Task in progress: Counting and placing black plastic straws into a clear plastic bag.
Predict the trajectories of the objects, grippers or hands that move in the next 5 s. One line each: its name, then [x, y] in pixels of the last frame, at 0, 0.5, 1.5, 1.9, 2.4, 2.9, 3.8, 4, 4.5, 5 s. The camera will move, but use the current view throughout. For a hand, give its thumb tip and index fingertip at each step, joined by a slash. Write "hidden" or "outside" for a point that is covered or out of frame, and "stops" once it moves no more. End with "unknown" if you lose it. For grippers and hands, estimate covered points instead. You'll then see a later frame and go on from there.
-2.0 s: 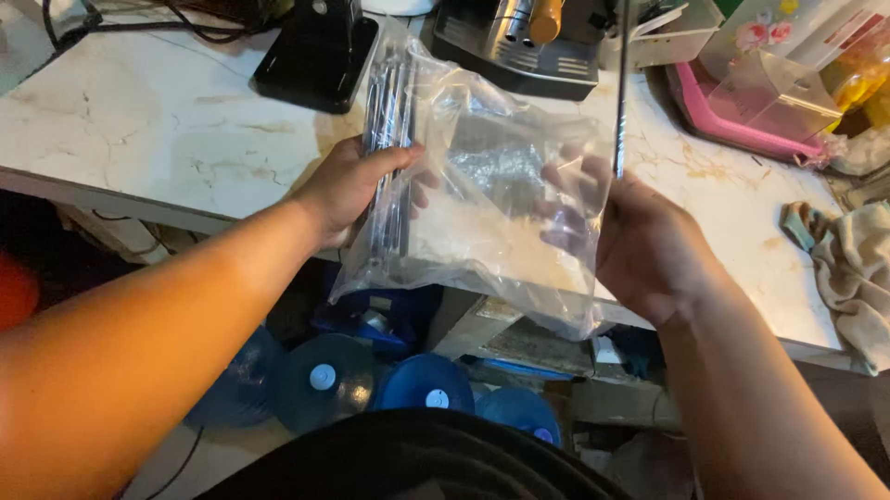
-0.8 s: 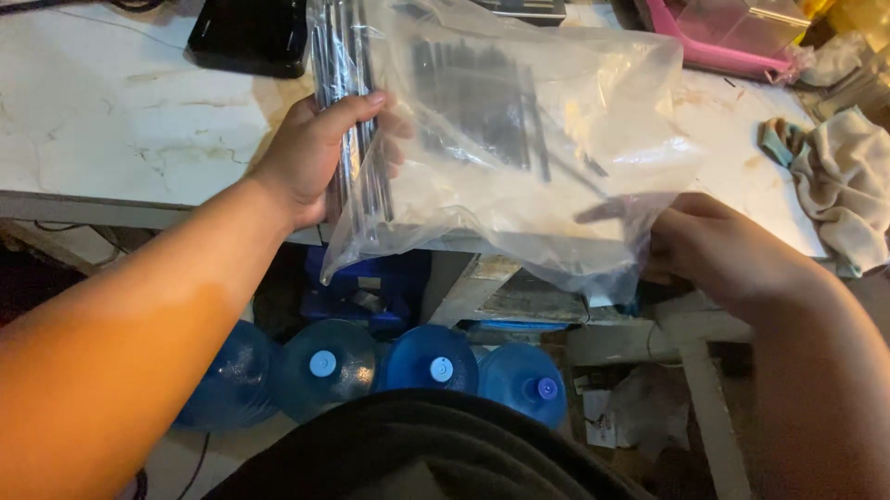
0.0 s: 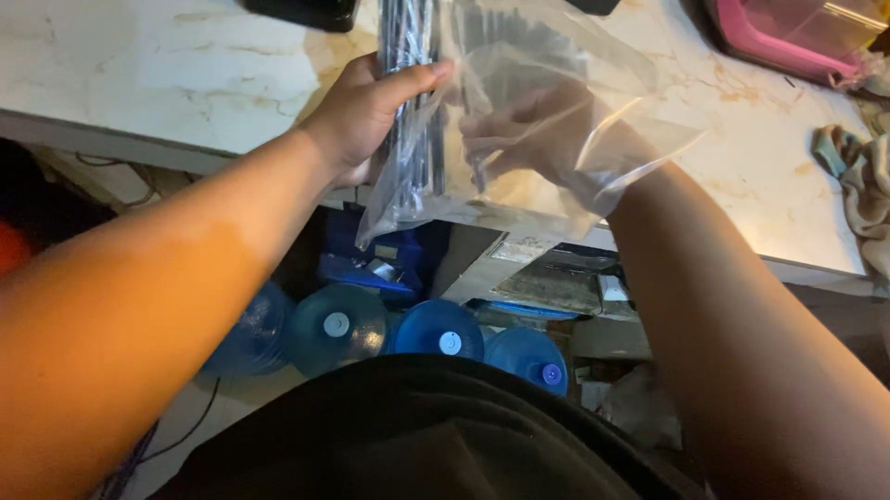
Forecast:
clear plastic bag containing black straws: [508, 118] [536, 119] [533, 123] [523, 126] [517, 115] [466, 104] [546, 185] [542, 188] [532, 189] [406, 157]
black plastic straw: [657, 116] [657, 116] [657, 116] [657, 116] [657, 116] [621, 72] hidden hidden hidden hidden
black plastic straw: hidden hidden hidden hidden hidden hidden [618, 59] [618, 59] [618, 59] [581, 59]
left hand: [437, 70]/[439, 81] [443, 56]/[450, 79] [430, 81]/[443, 57] [432, 83]/[431, 51] [403, 92]/[411, 76] [364, 76]/[374, 58] [462, 160]/[462, 158] [452, 160]/[454, 160] [440, 157]/[448, 162] [299, 145]/[320, 145]
right hand: [479, 154]/[474, 134] [453, 101]/[473, 126] [460, 152]/[471, 152] [450, 183]/[444, 113] [676, 66]/outside [638, 129]/[640, 124] [473, 208]/[467, 212] [458, 206]/[474, 245] [452, 204]/[442, 207] [572, 86]/[586, 66]

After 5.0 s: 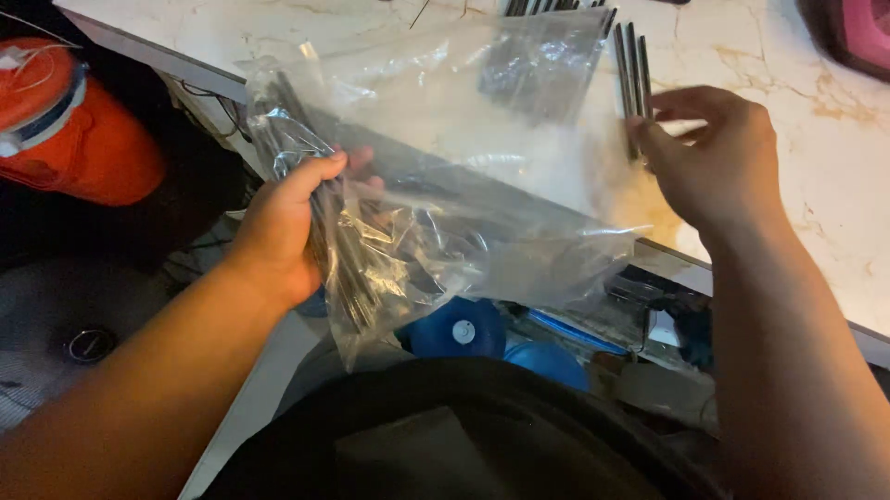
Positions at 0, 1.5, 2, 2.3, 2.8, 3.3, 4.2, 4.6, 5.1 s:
clear plastic bag containing black straws: [438, 181] [572, 215] [586, 246] [631, 277] [630, 284] [603, 234] [591, 234] [582, 222] [554, 251]
black plastic straw: [647, 97] [774, 303] [698, 272] [609, 220] [547, 286] hidden hidden hidden hidden
left hand: [334, 158]/[358, 159] [490, 164]/[507, 169] [499, 188]/[518, 201] [528, 200]/[554, 217] [534, 214]/[539, 210] [495, 180]/[499, 192] [448, 217]/[454, 210] [418, 205]/[432, 194] [397, 204]/[416, 195]
right hand: [634, 126]/[656, 105] [844, 387]/[832, 386] [765, 354]/[757, 371] [653, 293]/[645, 318] [548, 288]/[546, 299] outside/[685, 192] [831, 219]/[806, 169] [840, 184]/[787, 120] [676, 194]/[631, 154]

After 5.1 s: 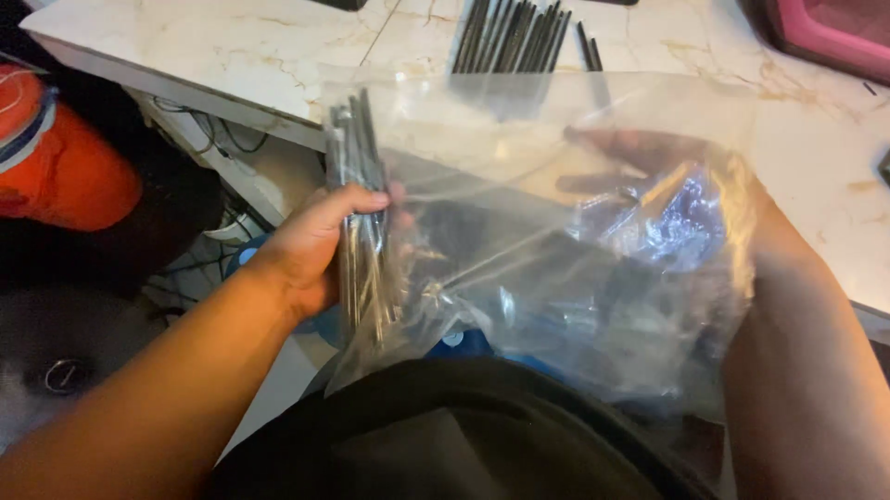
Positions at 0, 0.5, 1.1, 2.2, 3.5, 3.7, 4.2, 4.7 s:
clear plastic bag containing black straws: [535, 229] [519, 218] [477, 194] [468, 183] [458, 175] [449, 178] [479, 192] [467, 201]
black plastic straw: [605, 97] [605, 97] hidden [679, 231] [653, 234] [635, 254] [686, 226] [677, 297]
left hand: [378, 197]/[397, 189] [361, 202]/[381, 187] [331, 186]/[347, 200] [331, 158]/[346, 170] [352, 137]/[366, 145] [342, 137]/[355, 162] [371, 181]/[398, 174] [361, 157]/[400, 139]
right hand: [643, 160]/[599, 131] [615, 157]/[617, 54] [658, 158]/[656, 149] [699, 234]/[674, 234] [661, 285]/[642, 262] [657, 306]/[623, 273] [690, 262]/[644, 243] [664, 267]/[634, 275]

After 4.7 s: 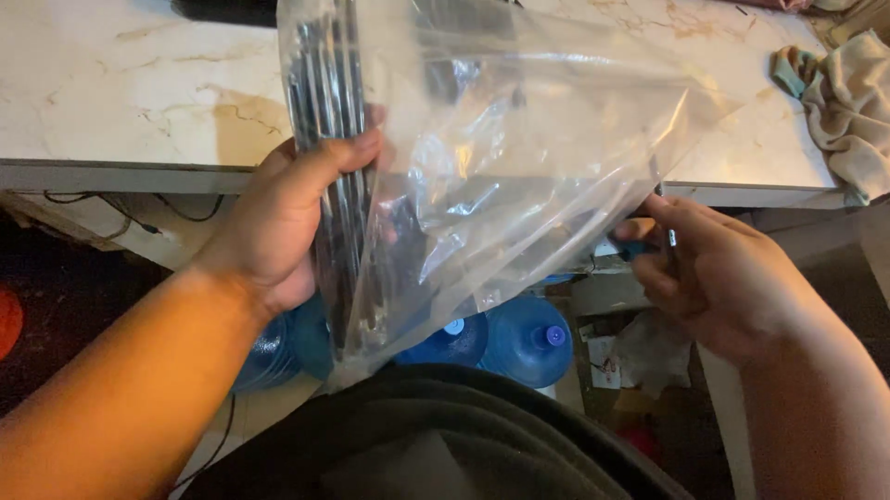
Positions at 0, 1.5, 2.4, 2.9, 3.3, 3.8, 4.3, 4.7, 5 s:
clear plastic bag containing black straws: [473, 167] [472, 157] [474, 147] [536, 177] [538, 166] [559, 191] [494, 165] [524, 168] [552, 133]
black plastic straw: [665, 215] [697, 147] [794, 133] [718, 146] [651, 187] [480, 173] [429, 180] [427, 162] [429, 155]
left hand: [361, 143]/[385, 118] [335, 115]/[338, 113] [346, 125]/[337, 130] [380, 134]/[383, 127] [380, 148]/[385, 136] [397, 151]/[417, 160] [343, 126]/[373, 148] [372, 119]/[396, 141] [345, 91]/[409, 106]
right hand: [655, 190]/[627, 204] [686, 182]/[673, 191] [758, 134]/[718, 130] [727, 169]/[643, 126] [700, 236]/[605, 200] [462, 179]/[421, 194] [415, 197]/[396, 196] [424, 153]/[427, 190] [432, 169]/[437, 173]

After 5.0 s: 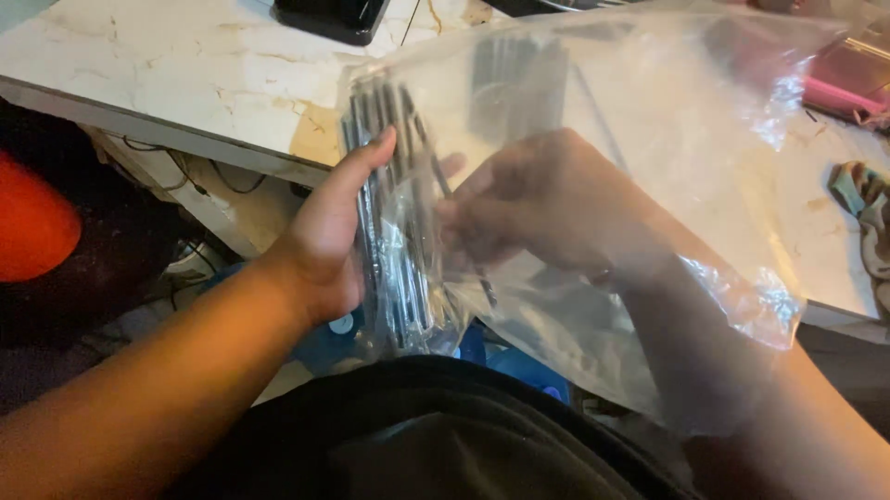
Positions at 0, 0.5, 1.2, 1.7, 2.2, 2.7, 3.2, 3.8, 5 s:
clear plastic bag containing black straws: [570, 208] [546, 198] [562, 201] [546, 202] [502, 216] [512, 219] [532, 237] [465, 167] [384, 175]
black plastic straw: [449, 201] [435, 180] hidden hidden hidden hidden hidden hidden hidden
black plastic straw: [601, 118] [601, 118] [601, 118] [601, 118] [601, 118] [601, 118] [601, 118] [601, 118] [568, 146]
left hand: [387, 128]/[445, 152] [371, 119]/[424, 145] [373, 109]/[445, 141] [375, 125]/[435, 149] [382, 139]/[437, 166] [407, 164]/[437, 190] [423, 197]/[449, 207] [326, 168]/[361, 190] [259, 131]/[304, 147]
right hand: [447, 215]/[453, 218] [462, 207]/[443, 213] [472, 216]/[471, 201] [484, 263]/[462, 220] [456, 262]/[448, 224] [466, 293]/[448, 279] [455, 244]/[434, 189] [610, 108]/[622, 57] [619, 195]/[610, 206]

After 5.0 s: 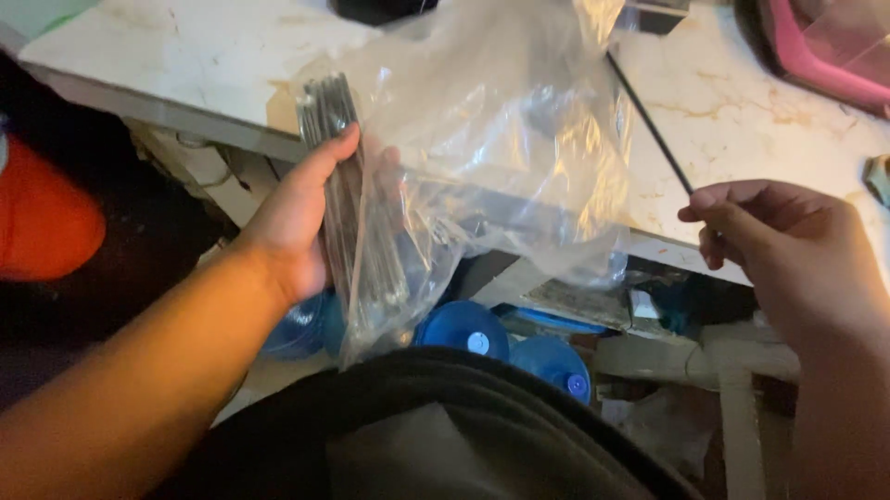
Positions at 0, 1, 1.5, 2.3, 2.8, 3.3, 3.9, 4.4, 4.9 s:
clear plastic bag containing black straws: [466, 174] [472, 164] [497, 176] [478, 196] [497, 204] [502, 183] [482, 186] [433, 164] [436, 194]
black plastic straw: [661, 146] [629, 166] [520, 147] hidden hidden hidden hidden hidden hidden
black plastic straw: hidden hidden hidden [631, 98] hidden hidden hidden [577, 67] [601, 78]
left hand: [347, 129]/[384, 145] [358, 156]/[377, 165] [391, 158]/[409, 173] [400, 160]/[423, 177] [406, 179]/[444, 183] [408, 185]/[430, 200] [361, 199]/[388, 210] [310, 209]/[329, 216] [317, 208]/[340, 221]
right hand: [707, 195]/[692, 206] [663, 179]/[644, 184] [612, 189]/[602, 197] [480, 247]/[495, 284] [495, 253]/[475, 259] [482, 254]/[472, 264] [628, 163]/[560, 183] [585, 99]/[595, 113] [616, 114]/[612, 97]

